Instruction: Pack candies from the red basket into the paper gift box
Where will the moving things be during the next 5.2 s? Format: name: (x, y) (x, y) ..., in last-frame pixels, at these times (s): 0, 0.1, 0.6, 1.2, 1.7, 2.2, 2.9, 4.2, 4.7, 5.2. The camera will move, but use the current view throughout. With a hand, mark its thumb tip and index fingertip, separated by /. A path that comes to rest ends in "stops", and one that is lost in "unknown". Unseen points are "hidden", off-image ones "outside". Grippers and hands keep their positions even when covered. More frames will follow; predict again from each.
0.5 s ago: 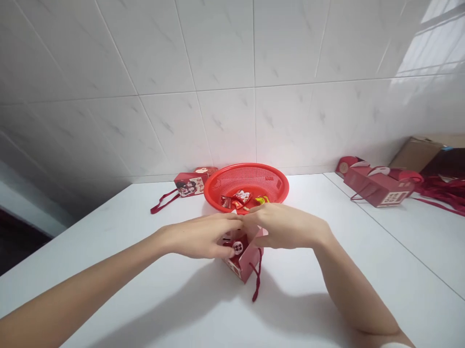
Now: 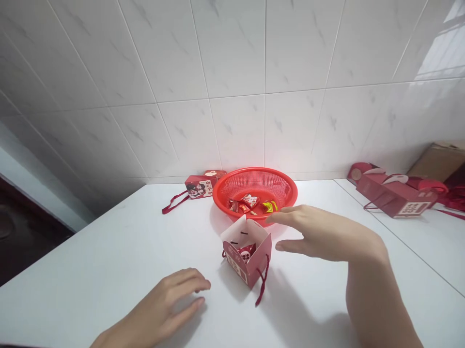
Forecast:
red plastic basket: (255, 194) (255, 194) (255, 194) (253, 191) (256, 193) (253, 187) (257, 186) stops
bunch of wrapped candies: (252, 205) (252, 205) (252, 205) (253, 204) (254, 203) (251, 195) (255, 198) stops
left hand: (199, 294)/(208, 294) (208, 302)/(220, 303) (203, 239)/(212, 243) (247, 228)/(252, 207) (249, 216)/(250, 202) (245, 208)/(245, 196) (249, 211)/(256, 203) (260, 213)/(255, 207) (259, 217)/(257, 208) (260, 215)/(259, 210)
right hand: (278, 244)/(261, 228) (277, 248)/(261, 235) (286, 220)/(278, 210) (283, 228)/(285, 225) (269, 241)/(270, 226) (265, 213)/(260, 201) (266, 214)/(263, 214) (261, 214)/(260, 204) (268, 198)/(266, 190) (270, 195)/(266, 192)

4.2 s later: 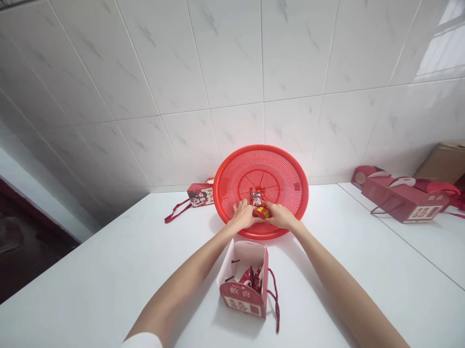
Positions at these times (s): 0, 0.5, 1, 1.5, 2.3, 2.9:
left hand: (263, 220)/(258, 213) (262, 224)/(260, 215) (263, 222)/(262, 216) (254, 203)/(254, 206) (253, 203)/(256, 203) (252, 204)/(251, 204)
right hand: (264, 220)/(263, 210) (270, 204)/(268, 195) (273, 200)/(268, 197) (274, 200)/(270, 198) (263, 202)/(266, 207) (265, 202)/(267, 205)

